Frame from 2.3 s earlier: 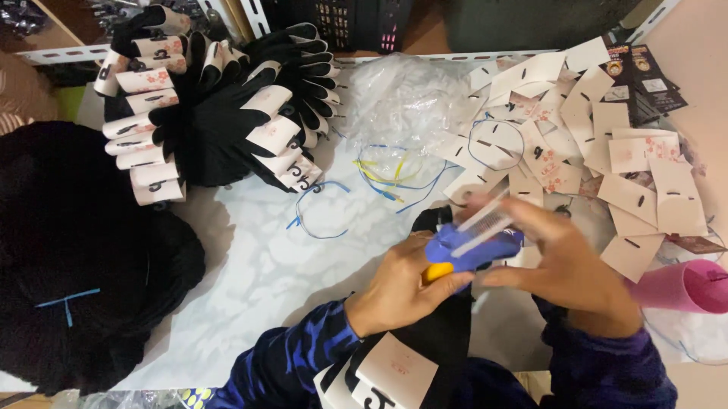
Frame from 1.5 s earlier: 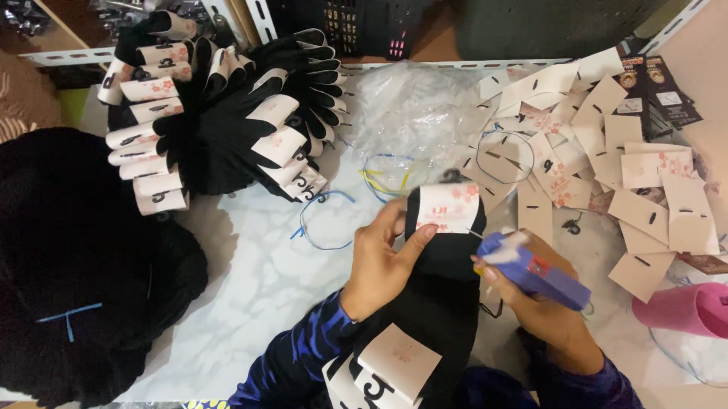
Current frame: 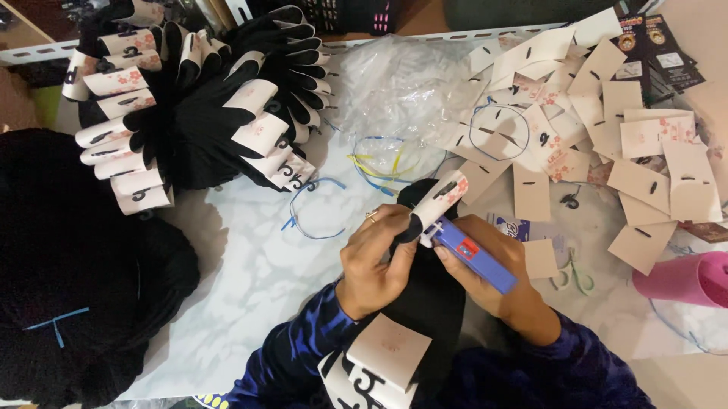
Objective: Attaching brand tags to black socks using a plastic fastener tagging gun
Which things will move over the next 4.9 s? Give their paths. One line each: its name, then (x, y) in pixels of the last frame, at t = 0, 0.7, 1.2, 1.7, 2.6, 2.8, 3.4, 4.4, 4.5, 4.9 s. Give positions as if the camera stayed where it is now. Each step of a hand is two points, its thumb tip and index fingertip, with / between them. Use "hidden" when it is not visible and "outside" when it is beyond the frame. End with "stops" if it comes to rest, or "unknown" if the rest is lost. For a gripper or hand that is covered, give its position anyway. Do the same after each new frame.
blue tagging gun: (472, 252) (487, 238) (632, 190) (547, 137) (636, 151) (626, 162) (627, 181) (514, 244) (467, 250) (491, 204)
black sock pair: (428, 273) (432, 277) (377, 278) (384, 377) (384, 377) (384, 377) (384, 377) hidden hidden hidden
black sock pair: hidden hidden (413, 215) (422, 219) (421, 199) (422, 196) (422, 216) (386, 224) (375, 238) (408, 243)
white floral brand tag: (438, 202) (423, 193) (405, 294) (391, 360) stops
white floral brand tag: hidden hidden hidden hidden (544, 169) (528, 178) (524, 169) (426, 207) (403, 216) (425, 200)
left hand: (421, 226)/(421, 222) (422, 234)/(447, 217) (355, 211)/(393, 180) (402, 197)/(400, 197) (402, 210)/(376, 145) (401, 207)/(365, 139) (409, 206)/(387, 167) (399, 225)/(397, 176) (408, 219)/(391, 164) (416, 250)/(408, 184)
right hand: (439, 246)/(440, 243) (454, 238)/(453, 272) (597, 191)/(596, 166) (543, 152)/(546, 141) (571, 157)/(585, 146) (552, 170)/(566, 160) (533, 168)/(546, 155) (468, 219)/(452, 190) (423, 231)/(421, 208) (433, 233)/(442, 168)

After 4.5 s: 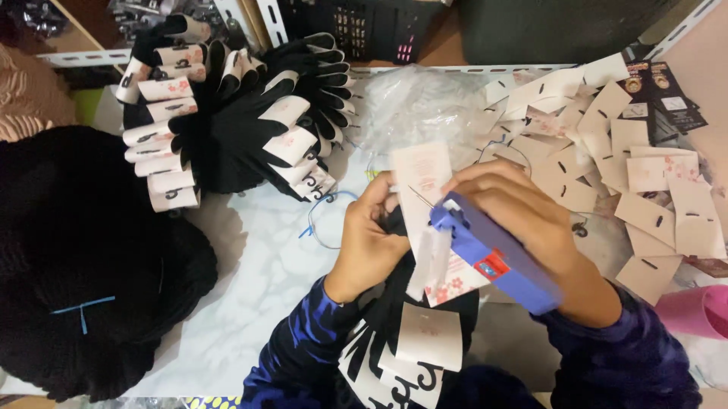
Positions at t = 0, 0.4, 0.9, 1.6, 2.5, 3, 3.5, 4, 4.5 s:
blue tagging gun: (491, 256) (511, 218) (534, 210) (540, 217) (477, 227) (487, 235) (501, 222) (523, 252) (501, 301)
black sock pair: (398, 244) (425, 252) (448, 254) (451, 246) (425, 237) (447, 257) (467, 246) (464, 235) (372, 365)
white floral brand tag: (432, 222) (452, 210) (485, 218) (481, 216) (434, 172) (436, 183) (452, 176) (465, 198) (403, 336)
left hand: (430, 229)/(419, 177) (438, 258)/(432, 196) (459, 240)/(451, 233) (458, 225)/(451, 206) (424, 192)/(420, 192) (446, 215)/(451, 202) (452, 212)/(462, 190) (450, 212)/(410, 162) (406, 173)/(395, 203)
right hand: (451, 236)/(449, 216) (455, 242)/(467, 183) (473, 232)/(495, 179) (466, 229)/(491, 179) (448, 222)/(464, 224) (450, 229)/(463, 233) (492, 212)/(475, 249) (493, 255)/(489, 265) (475, 308)/(474, 266)

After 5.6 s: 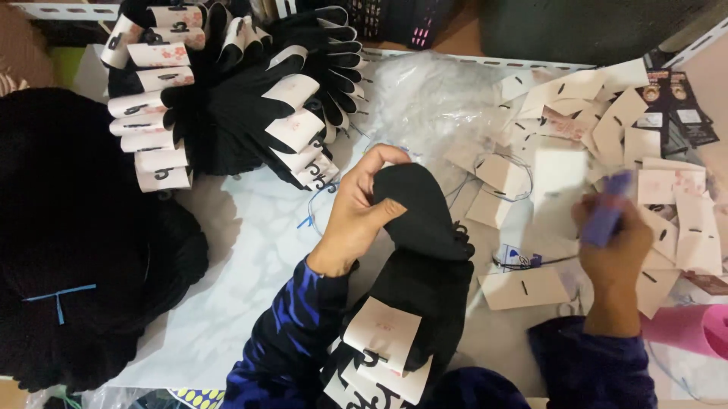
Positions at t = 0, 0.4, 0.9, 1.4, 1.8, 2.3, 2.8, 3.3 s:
blue tagging gun: (606, 210) (511, 270) (580, 246) (526, 236) (552, 231) (586, 222) (506, 243) (510, 242)
black sock pair: (419, 214) (420, 236) (451, 230) (453, 271) (467, 246) (466, 237) (449, 238) (461, 247)
white floral brand tag: (559, 191) (461, 221) (507, 208) (476, 226) (493, 218) (475, 191) (454, 173) (483, 181)
left hand: (413, 205)/(409, 166) (441, 197)/(443, 171) (456, 216)/(451, 189) (466, 241)/(485, 189) (470, 222)/(471, 207) (452, 200)/(448, 194) (438, 188)/(436, 183) (457, 203)/(451, 197)
right hand: (580, 211)/(590, 204) (481, 232)/(494, 229) (513, 216)/(528, 216) (489, 234)/(533, 191) (503, 239)/(528, 191) (534, 200)/(540, 176) (474, 238)/(490, 244) (473, 229)/(490, 247)

